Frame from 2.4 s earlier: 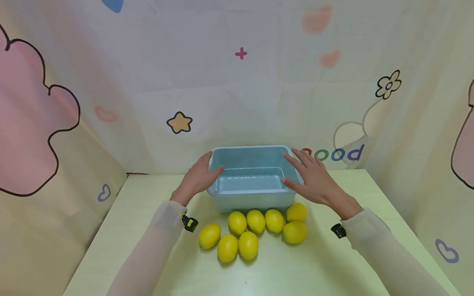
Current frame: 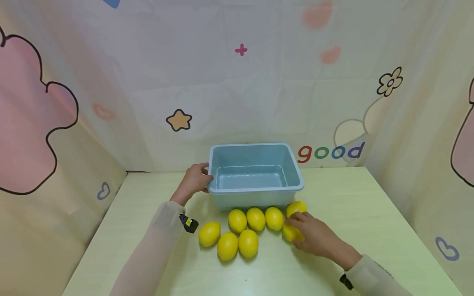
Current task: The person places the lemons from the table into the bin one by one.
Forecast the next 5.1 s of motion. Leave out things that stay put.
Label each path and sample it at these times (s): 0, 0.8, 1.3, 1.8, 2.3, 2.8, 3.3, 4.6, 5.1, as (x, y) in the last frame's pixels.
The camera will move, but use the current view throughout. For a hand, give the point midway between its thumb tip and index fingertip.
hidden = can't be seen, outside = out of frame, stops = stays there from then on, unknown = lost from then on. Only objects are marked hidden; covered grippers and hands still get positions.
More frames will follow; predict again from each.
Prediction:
yellow lemon: (293, 232) (292, 239) (292, 239) (294, 227) (295, 209) (292, 189) (287, 175) (267, 146) (260, 148)
right hand: (287, 227) (285, 236) (286, 236) (285, 225) (286, 207) (282, 189) (278, 175) (260, 150) (255, 152)

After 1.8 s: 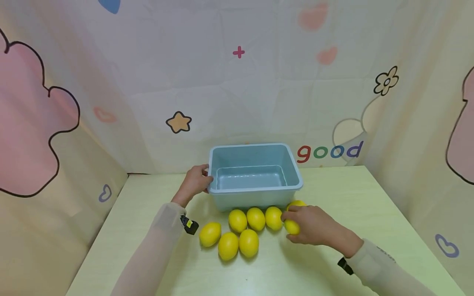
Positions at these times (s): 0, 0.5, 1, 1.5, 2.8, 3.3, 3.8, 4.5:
yellow lemon: (293, 226) (294, 207) (291, 188) (285, 174) (265, 146) (259, 148) (258, 151) (261, 156)
right hand: (285, 224) (285, 206) (281, 189) (277, 175) (259, 150) (254, 153) (254, 156) (258, 160)

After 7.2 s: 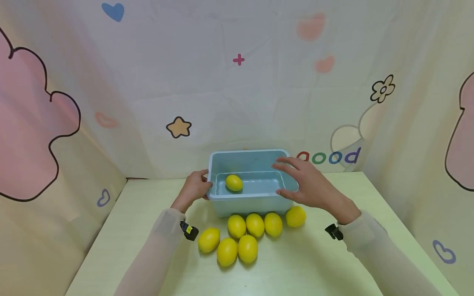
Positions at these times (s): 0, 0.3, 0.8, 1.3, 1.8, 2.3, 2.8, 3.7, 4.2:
yellow lemon: (295, 217) (295, 217) (295, 217) (295, 217) (295, 217) (295, 217) (296, 217) (294, 225) (296, 228)
right hand: (275, 178) (279, 186) (288, 200) (290, 216) (290, 221) (292, 219) (291, 216) (287, 223) (290, 227)

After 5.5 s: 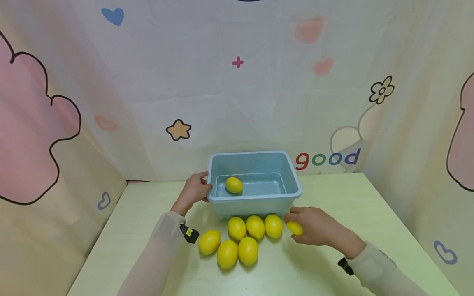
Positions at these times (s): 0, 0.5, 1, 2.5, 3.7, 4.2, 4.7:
yellow lemon: (295, 228) (294, 215) (293, 200) (275, 161) (259, 157) (261, 161) (259, 177)
right hand: (289, 226) (287, 215) (285, 201) (269, 166) (256, 161) (258, 165) (254, 166)

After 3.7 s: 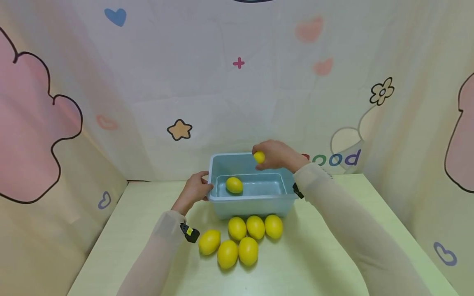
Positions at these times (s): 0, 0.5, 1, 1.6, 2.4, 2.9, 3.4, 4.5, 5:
yellow lemon: (260, 157) (262, 161) (260, 177) (271, 194) (271, 194) (271, 194) (271, 194) hidden hidden
right hand: (256, 162) (258, 166) (254, 167) (254, 167) (256, 170) (259, 177) (263, 192) (279, 223) (277, 228)

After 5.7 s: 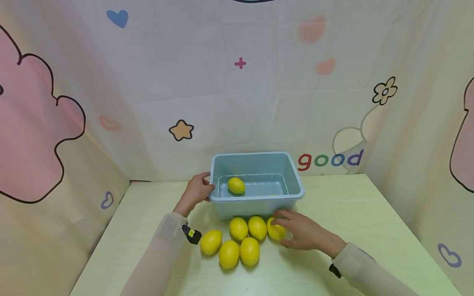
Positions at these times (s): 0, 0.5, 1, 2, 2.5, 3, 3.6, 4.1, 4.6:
yellow lemon: (276, 229) (277, 230) (277, 233) (281, 238) (281, 237) (280, 232) (280, 211) (280, 197) (277, 179)
right hand: (276, 229) (272, 229) (270, 231) (277, 235) (275, 235) (273, 231) (272, 210) (272, 197) (271, 181)

